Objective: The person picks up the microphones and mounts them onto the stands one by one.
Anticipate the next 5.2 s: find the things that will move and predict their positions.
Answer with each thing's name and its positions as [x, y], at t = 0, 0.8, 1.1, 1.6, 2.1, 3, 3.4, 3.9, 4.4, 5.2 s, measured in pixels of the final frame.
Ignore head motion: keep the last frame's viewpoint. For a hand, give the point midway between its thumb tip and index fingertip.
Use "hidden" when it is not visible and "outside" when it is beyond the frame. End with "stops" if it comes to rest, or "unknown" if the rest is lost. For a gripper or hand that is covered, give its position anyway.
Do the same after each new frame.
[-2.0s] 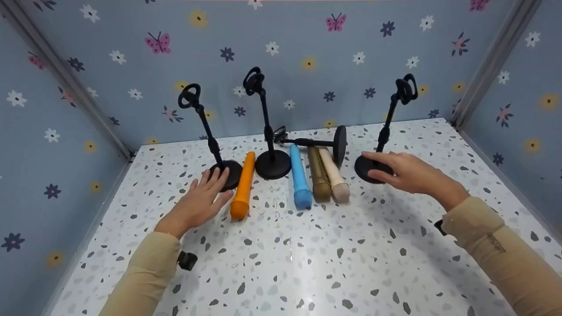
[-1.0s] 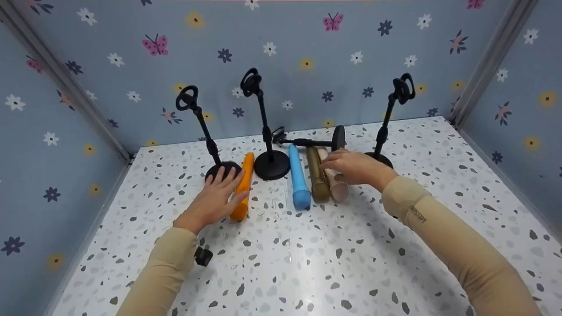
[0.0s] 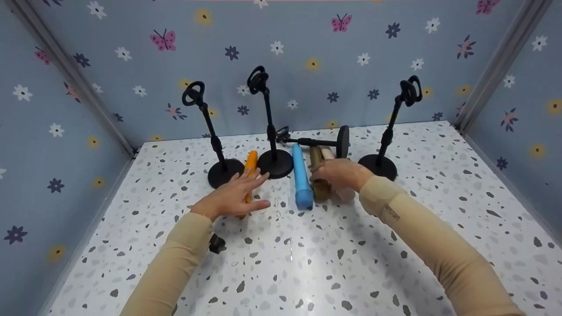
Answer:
gold microphone: [319, 174] [318, 175] [318, 173] [321, 164] [329, 159] [325, 160] [340, 148] [352, 146] [355, 151] [357, 160]
left hand: [263, 184] [265, 183] [265, 180] [264, 178] [264, 178] [266, 176] [268, 166] [265, 156] [262, 134] [269, 127]
right hand: [316, 181] [316, 183] [312, 180] [310, 160] [315, 138] [310, 149] [326, 136] [337, 133] [340, 137] [339, 148]

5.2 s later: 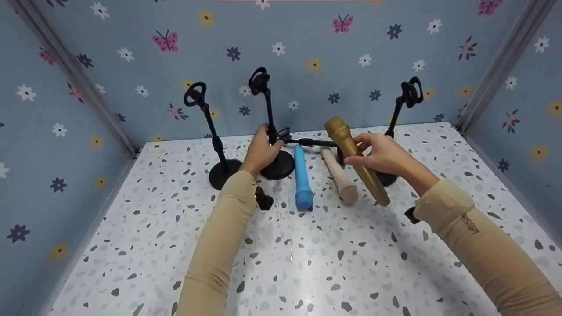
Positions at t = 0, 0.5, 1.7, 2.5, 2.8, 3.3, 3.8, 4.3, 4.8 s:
gold microphone: [357, 161] [357, 163] [360, 174] [356, 168] [352, 163] [341, 156] [326, 148] [321, 148] [323, 141]
black microphone stand: [271, 130] [272, 130] [281, 152] [291, 166] stops
blue microphone: [302, 178] [302, 178] [309, 179] stops
left hand: [270, 128] [270, 128] [280, 153] [293, 171] [290, 175] [290, 175] [290, 175] [289, 144] [288, 134]
right hand: [340, 148] [339, 151] [342, 166] [339, 157] [336, 152] [328, 146] [312, 140] [309, 143] [312, 137]

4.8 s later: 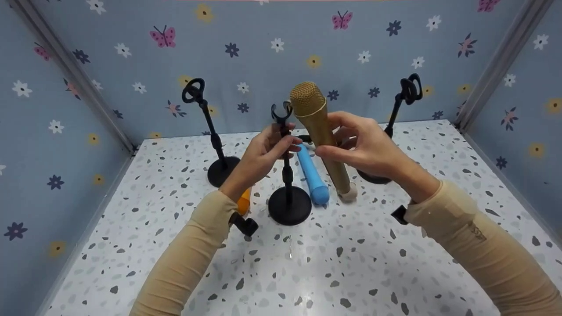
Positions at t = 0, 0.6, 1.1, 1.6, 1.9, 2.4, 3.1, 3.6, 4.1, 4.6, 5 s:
gold microphone: [322, 138] [317, 104] [323, 77] [302, 78] [286, 83] [285, 81] [289, 84] [284, 84] [287, 85] stops
right hand: [311, 133] [305, 104] [308, 75] [284, 86] [275, 92] [272, 91] [274, 86] [272, 90] stops

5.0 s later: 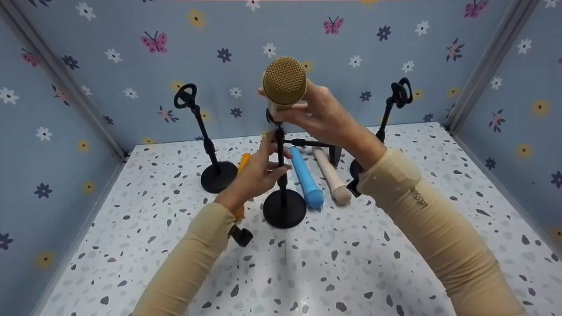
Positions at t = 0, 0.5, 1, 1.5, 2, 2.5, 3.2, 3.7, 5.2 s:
gold microphone: [282, 90] [281, 92] [280, 96] [281, 99] [278, 97] [280, 105] [280, 109] [279, 109] [275, 107]
right hand: [266, 97] [265, 99] [267, 104] [269, 102] [266, 101] [268, 107] [269, 110] [270, 111] [284, 198]

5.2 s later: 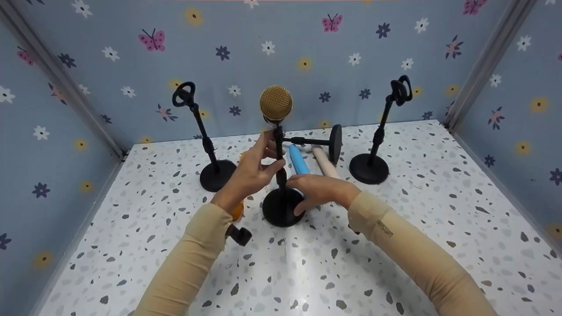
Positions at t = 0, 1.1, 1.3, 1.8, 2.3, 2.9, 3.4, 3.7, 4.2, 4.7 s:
left hand: [276, 139] [278, 143] [278, 145] [281, 160] [282, 166] stops
right hand: [284, 197] [288, 207] stops

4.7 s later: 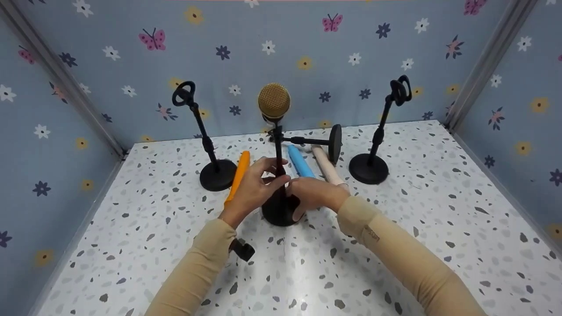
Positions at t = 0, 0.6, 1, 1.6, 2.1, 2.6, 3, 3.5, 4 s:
gold microphone: [273, 104] [274, 106] [276, 110] [275, 116] [277, 122] stops

